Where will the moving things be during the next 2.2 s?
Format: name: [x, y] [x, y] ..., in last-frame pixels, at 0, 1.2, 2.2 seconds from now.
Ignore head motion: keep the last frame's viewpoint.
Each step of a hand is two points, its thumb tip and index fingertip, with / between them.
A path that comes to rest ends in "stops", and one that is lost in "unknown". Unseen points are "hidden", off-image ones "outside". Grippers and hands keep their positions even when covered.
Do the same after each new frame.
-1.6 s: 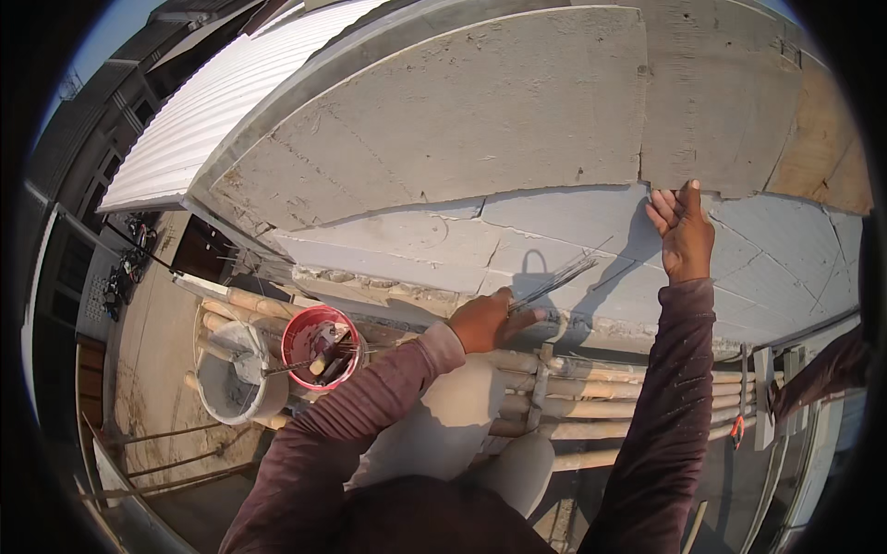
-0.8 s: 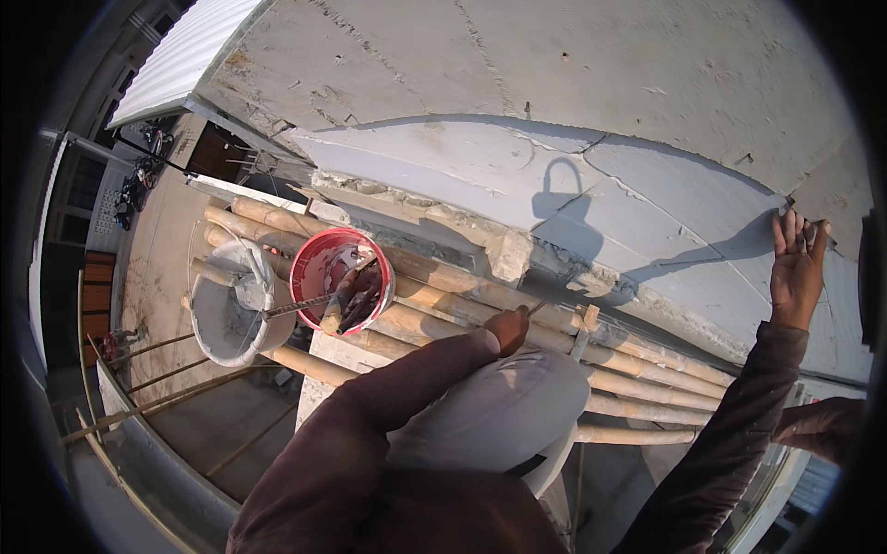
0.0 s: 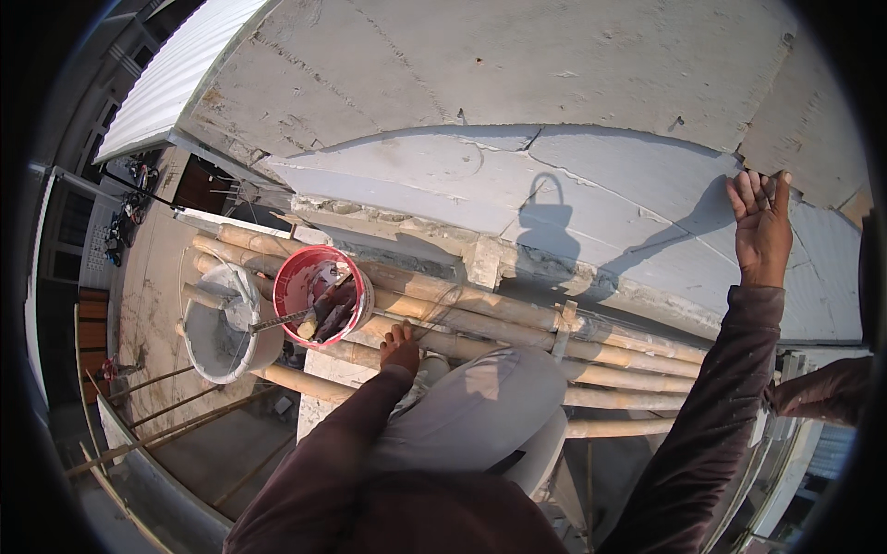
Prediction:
left hand: [415, 348]/[406, 322] [338, 286]/[339, 283] [518, 322]/[529, 306]
right hand: [784, 176]/[757, 177] [791, 203]/[772, 201] [768, 173]/[740, 179]

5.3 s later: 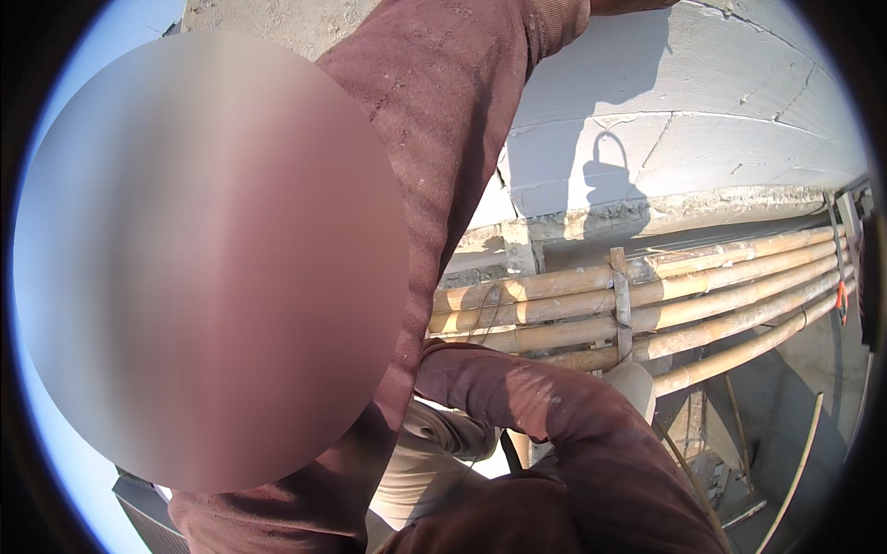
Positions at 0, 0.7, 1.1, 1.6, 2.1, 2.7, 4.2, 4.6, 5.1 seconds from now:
hatchet with taped wooden handle: hidden [721, 348] hidden hidden hidden hidden [748, 95] [730, 56] [718, 50]
right hand: [363, 347]/[368, 344] [673, 487]/[688, 452] unknown

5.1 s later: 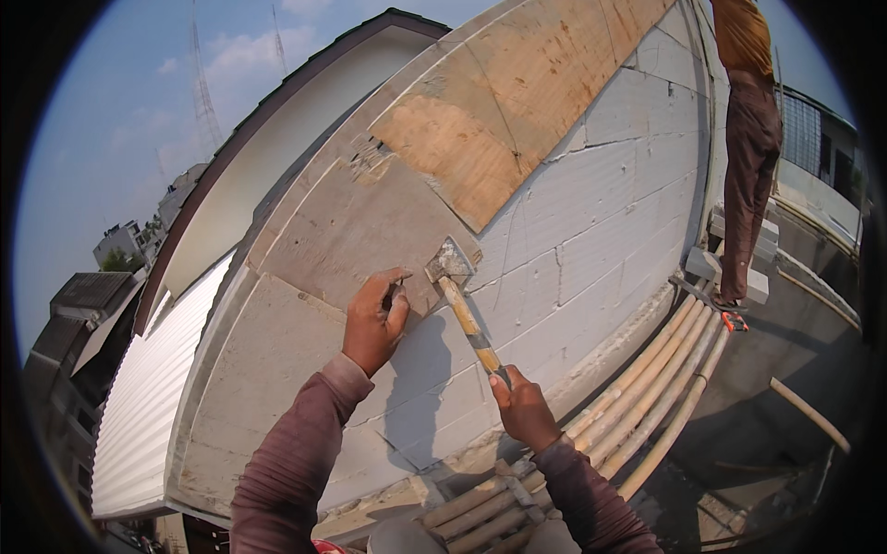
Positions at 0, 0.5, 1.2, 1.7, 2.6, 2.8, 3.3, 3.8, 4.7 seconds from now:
steel nail: [394, 289] [415, 276] [417, 272] [413, 273] [415, 279] [412, 277] [415, 282] stops
left hand: [402, 295]/[404, 273] [409, 288]/[411, 273] [404, 293]/[418, 271] [399, 295]/[416, 269] [416, 285]/[411, 279] [418, 285]/[413, 279] [413, 290]/[411, 280] [410, 303]/[407, 277] [405, 301]/[399, 282]
right hand: [493, 380]/[501, 380] [495, 379]/[502, 385] [483, 387]/[490, 381] [477, 387]/[489, 375] [476, 382]/[482, 377] [469, 371]/[477, 373] [475, 375]/[476, 382] [484, 378]/[485, 387] [466, 369]/[468, 381]

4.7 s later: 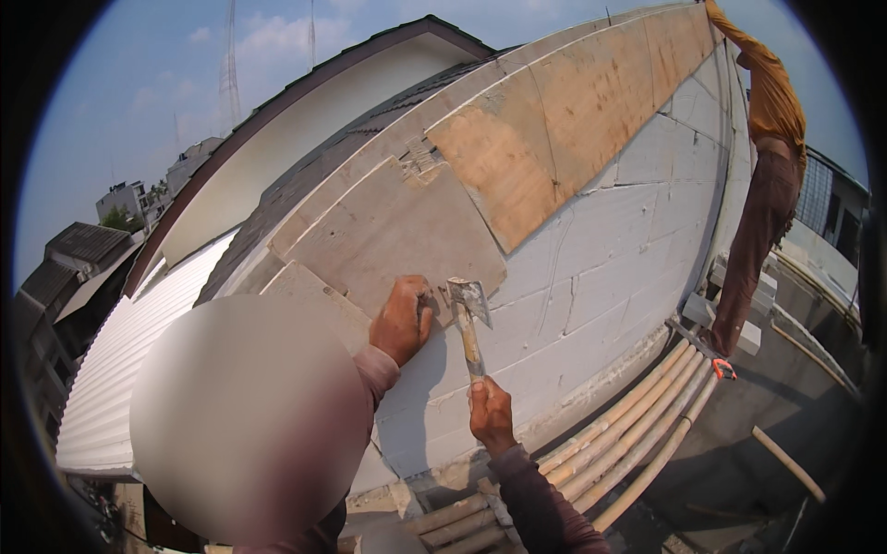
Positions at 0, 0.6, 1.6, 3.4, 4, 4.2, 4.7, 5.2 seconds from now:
hatchet with taped wooden handle: [471, 339] [523, 469] [530, 537] [518, 525] [432, 396] [431, 391] [435, 396] [474, 409]
left hand: [426, 310]/[424, 290] [418, 480]/[421, 469] outside [379, 360]/[379, 352] [384, 365]/[385, 349] [384, 364]/[385, 348] [381, 362]/[384, 349] [321, 269]/[289, 241]
right hand: [474, 385]/[474, 397] [534, 500]/[539, 502] outside outside [453, 443]/[459, 426] [447, 439]/[457, 425] [448, 439]/[459, 435] [478, 454]/[483, 448]

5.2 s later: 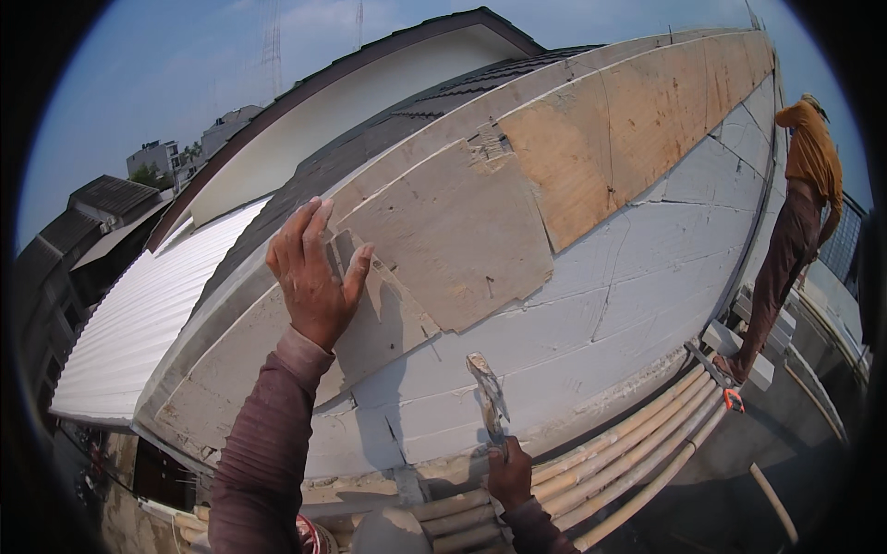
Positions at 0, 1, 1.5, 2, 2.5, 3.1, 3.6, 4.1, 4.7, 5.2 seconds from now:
hatchet with taped wooden handle: [491, 404] [478, 425] [445, 364] [457, 400] [450, 369] [435, 482] [230, 537] [258, 552] [268, 549] [266, 549]
left hand: [362, 243]/[332, 210] [367, 251]/[341, 218] [362, 252]/[339, 219] [365, 255]/[341, 222] [371, 253]/[342, 221] [312, 436]/[311, 431] [238, 524]/[246, 527] outside [287, 545]/[285, 539] [328, 524]/[333, 516]
right hand: [490, 450]/[494, 445] [465, 429]/[470, 415] [452, 409]/[465, 405] [460, 415]/[468, 409] [463, 405]/[472, 409] [481, 505]/[481, 519] [377, 531]/[370, 513] [455, 536]/[463, 530] [410, 514]/[415, 510] [461, 496]/[461, 509]

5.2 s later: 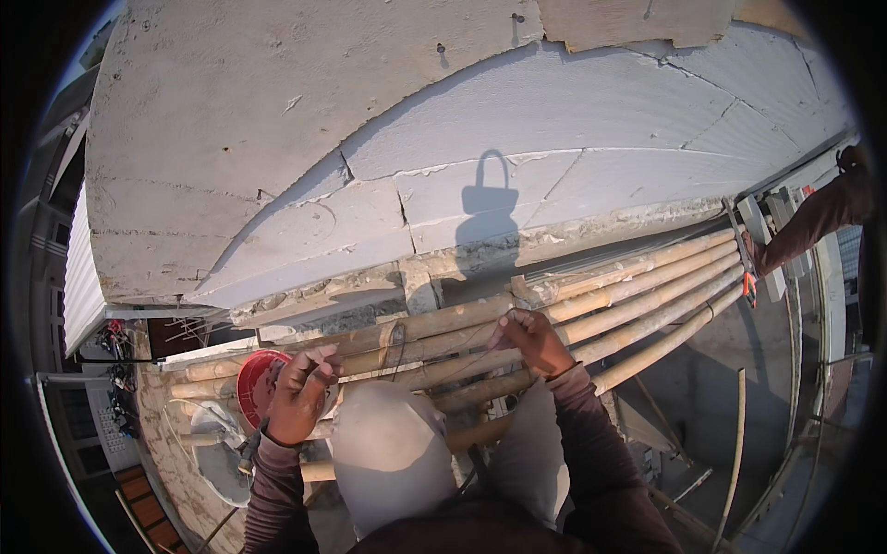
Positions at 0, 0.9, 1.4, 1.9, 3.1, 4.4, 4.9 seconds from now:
single strand of tie wire: [416, 346] [751, 282] [666, 273] hidden [660, 162] [662, 130] hidden
left hand: [327, 371]/[332, 353] [403, 397]/[396, 391] [379, 409]/[377, 407] unknown
right hand: [504, 318]/[500, 335] [821, 272]/[802, 273] [728, 280]/[683, 268] unknown

